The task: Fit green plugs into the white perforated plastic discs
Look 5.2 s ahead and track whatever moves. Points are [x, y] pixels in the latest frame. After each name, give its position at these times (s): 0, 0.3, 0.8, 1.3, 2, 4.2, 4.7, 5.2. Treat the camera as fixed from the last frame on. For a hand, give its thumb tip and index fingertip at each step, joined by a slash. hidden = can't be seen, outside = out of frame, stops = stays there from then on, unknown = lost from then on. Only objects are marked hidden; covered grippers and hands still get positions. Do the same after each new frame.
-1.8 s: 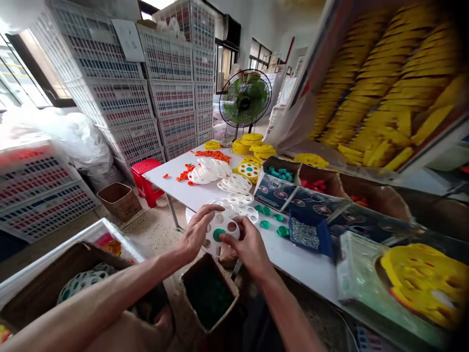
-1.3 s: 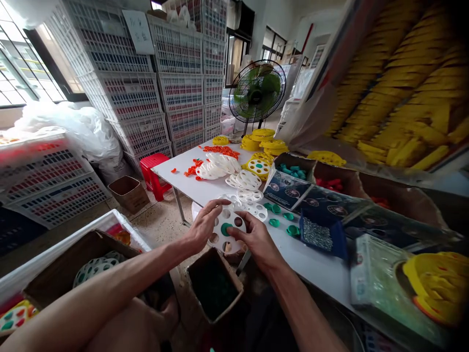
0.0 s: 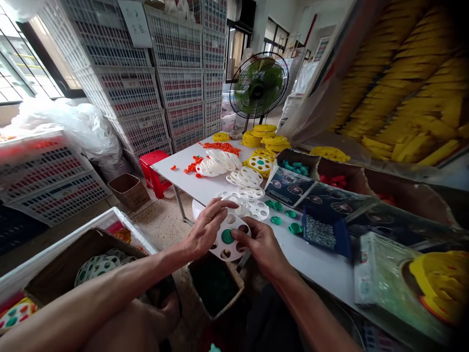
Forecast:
white perforated plastic disc: [229, 237] [227, 236] [248, 229] [244, 219] [241, 229] hidden hidden hidden
white perforated plastic disc: hidden hidden [216, 238] [224, 238] [230, 257] hidden [217, 232] [215, 226]
left hand: [227, 211]/[237, 210] [222, 200]/[227, 203] [221, 206]/[225, 219] [230, 210]/[228, 221] [237, 222]/[232, 229] unknown
right hand: [227, 231]/[231, 231] [228, 235]/[231, 232] [263, 241]/[248, 240] [264, 229]/[257, 212] [249, 230]/[250, 230] [159, 223]/[157, 215] [247, 215]/[245, 209] [288, 220]/[284, 214]

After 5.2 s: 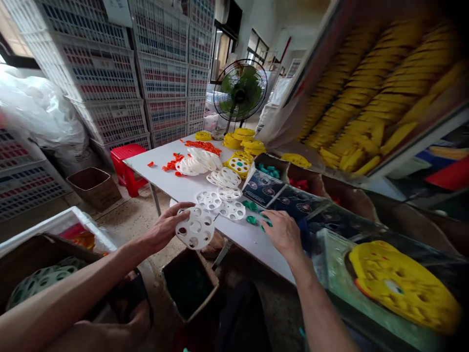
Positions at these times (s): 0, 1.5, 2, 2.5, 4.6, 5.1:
white perforated plastic disc: [195, 228] [205, 228] [205, 225] [205, 224] [135, 241] hidden
green plastic plug: [268, 224] [210, 231] [207, 228] [205, 224] [136, 240] hidden
white perforated plastic disc: hidden hidden hidden hidden [132, 277] [133, 267]
left hand: [194, 212]/[197, 206] [203, 213]/[205, 207] [204, 215]/[207, 207] [202, 209]/[204, 202] [121, 264]/[126, 273] [120, 264]/[126, 262]
right hand: [264, 220]/[261, 214] [213, 229]/[210, 226] [210, 226]/[213, 227] [208, 222]/[220, 210] [140, 231]/[149, 226] [150, 248]/[155, 240]

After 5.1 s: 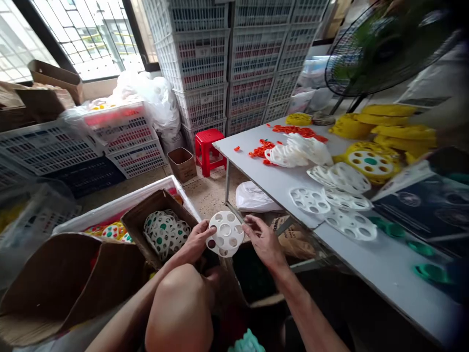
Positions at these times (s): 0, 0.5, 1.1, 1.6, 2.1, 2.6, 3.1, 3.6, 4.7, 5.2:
white perforated plastic disc: [225, 234] [256, 238] [317, 236] [327, 245] [327, 239] [327, 239] [328, 239] [327, 237] [329, 230] [333, 232]
green plastic plug: hidden hidden [431, 263] [428, 257] [401, 244] [384, 245] [373, 247] [363, 248] [342, 235] [342, 236]
left hand: [218, 227]/[218, 227] [252, 226]/[251, 224] [328, 221]/[315, 221] [341, 229]/[321, 229] [335, 222]/[312, 225] [331, 222]/[311, 225] [337, 223]/[314, 225] [332, 222]/[311, 223] [334, 226]/[314, 224] [335, 231]/[318, 228]
right hand: [242, 224]/[242, 218] [277, 231]/[269, 229] [441, 269]/[425, 259] [430, 253]/[422, 241] [416, 247]/[393, 234] [390, 249]/[377, 236] [377, 251]/[364, 235] [367, 251]/[357, 240] [354, 236]/[344, 232] [350, 235]/[344, 235]

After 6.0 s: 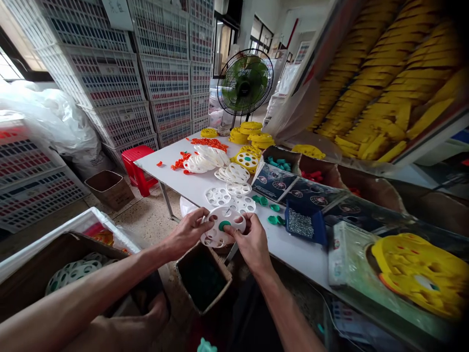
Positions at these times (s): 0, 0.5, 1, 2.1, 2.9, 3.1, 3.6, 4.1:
white perforated plastic disc: [224, 226] [210, 211] hidden hidden hidden hidden hidden hidden
green plastic plug: [224, 226] [210, 211] hidden hidden hidden hidden hidden hidden
white perforated plastic disc: hidden [198, 236] hidden [214, 220] [218, 220] [218, 220] [218, 221] [219, 223]
green plastic plug: hidden hidden hidden [249, 212] [222, 222] stops
left hand: [218, 222]/[214, 225] [197, 211]/[200, 215] unknown
right hand: [224, 225]/[239, 221] [215, 211]/[221, 205] [168, 217]/[164, 210] [251, 209]/[248, 208] [222, 219]/[224, 217] [222, 219]/[229, 219] [221, 221]/[230, 214] [218, 223]/[229, 215]

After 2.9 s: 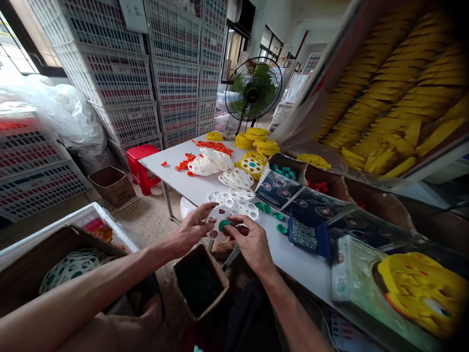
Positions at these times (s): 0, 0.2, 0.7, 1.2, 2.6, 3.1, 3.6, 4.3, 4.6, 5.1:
white perforated plastic disc: [221, 224] [220, 224] [221, 226] [222, 228] [222, 230] [213, 211] hidden hidden hidden hidden
green plastic plug: [224, 226] [223, 226] [222, 227] [222, 228] [222, 230] [212, 210] hidden hidden hidden hidden
right hand: [225, 224]/[226, 221] [224, 223]/[231, 223] [224, 225]/[232, 219] [221, 228]/[231, 220] [222, 231]/[229, 218] [209, 209]/[219, 197] [183, 221]/[182, 212] [250, 198]/[243, 197] [252, 204]/[244, 201] [254, 222]/[243, 209]

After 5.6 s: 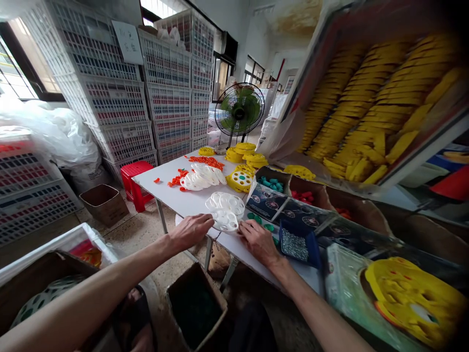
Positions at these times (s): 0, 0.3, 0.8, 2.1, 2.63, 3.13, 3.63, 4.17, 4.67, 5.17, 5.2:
white perforated plastic disc: [227, 222] [233, 221] [229, 229] [214, 235] [211, 236] [211, 237] hidden hidden hidden hidden hidden
bunch of white perforated discs: [226, 203] [226, 203] [226, 203] [241, 201] [242, 201] [245, 204] [232, 227] [223, 233] [222, 242] [218, 239] [217, 239]
small stack of white perforated discs: hidden hidden hidden [215, 207] [215, 207] [215, 207] [215, 207] [215, 207] [219, 210] [227, 200] [230, 199]
left hand: [207, 226]/[209, 230] [214, 228]/[217, 233] [222, 220]/[219, 223] [215, 239]/[212, 233] [213, 241]/[212, 224] [213, 236]/[209, 221] [209, 222]/[212, 223] [219, 230]/[217, 224] [220, 238]/[218, 229] [215, 234]/[214, 228] [215, 233]/[213, 227]
right hand: [242, 232]/[237, 225] [241, 231]/[241, 213] [235, 236]/[230, 226] [246, 206]/[245, 196] [249, 207]/[250, 195] [259, 203]/[258, 194] [245, 224]/[239, 216] [232, 213]/[228, 218] [231, 222]/[220, 204] [235, 209]/[230, 197] [236, 208]/[231, 197]

